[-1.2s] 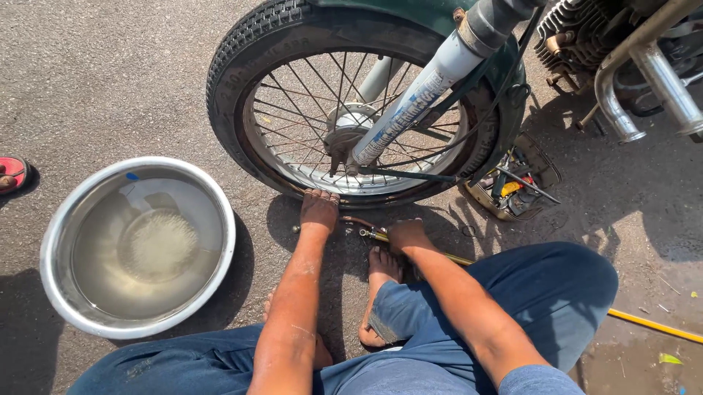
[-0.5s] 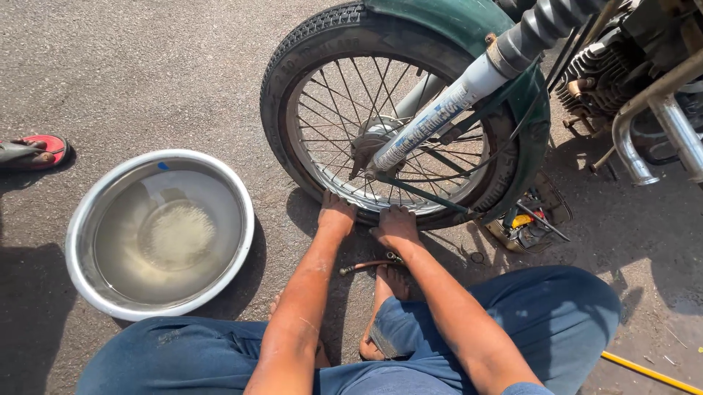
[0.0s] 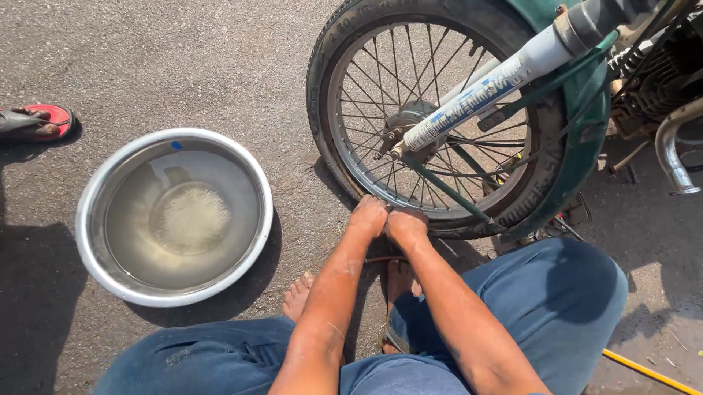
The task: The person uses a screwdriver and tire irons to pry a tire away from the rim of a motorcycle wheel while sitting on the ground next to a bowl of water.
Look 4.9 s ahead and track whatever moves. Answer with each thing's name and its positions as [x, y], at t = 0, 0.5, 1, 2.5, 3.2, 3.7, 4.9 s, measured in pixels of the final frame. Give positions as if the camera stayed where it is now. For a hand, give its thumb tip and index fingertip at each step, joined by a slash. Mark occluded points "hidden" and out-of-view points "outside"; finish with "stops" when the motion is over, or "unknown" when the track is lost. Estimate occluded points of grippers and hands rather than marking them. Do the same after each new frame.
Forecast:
spoked motorcycle wheel with black tire: [423, 124] [424, 128] [422, 129] [414, 136] [417, 135] [414, 133] [385, 126]
left hand: [381, 217]/[382, 215] [390, 229]/[390, 228] [395, 225]/[394, 225] [395, 230]/[396, 227] [396, 229]/[398, 225] [396, 226]/[399, 219] [388, 223]/[385, 222]
right hand: [392, 218]/[396, 217] [401, 232]/[405, 234] [405, 233]/[408, 233] [404, 239]/[407, 233] [405, 237]/[408, 232] [404, 232]/[406, 224] [395, 231]/[399, 224]

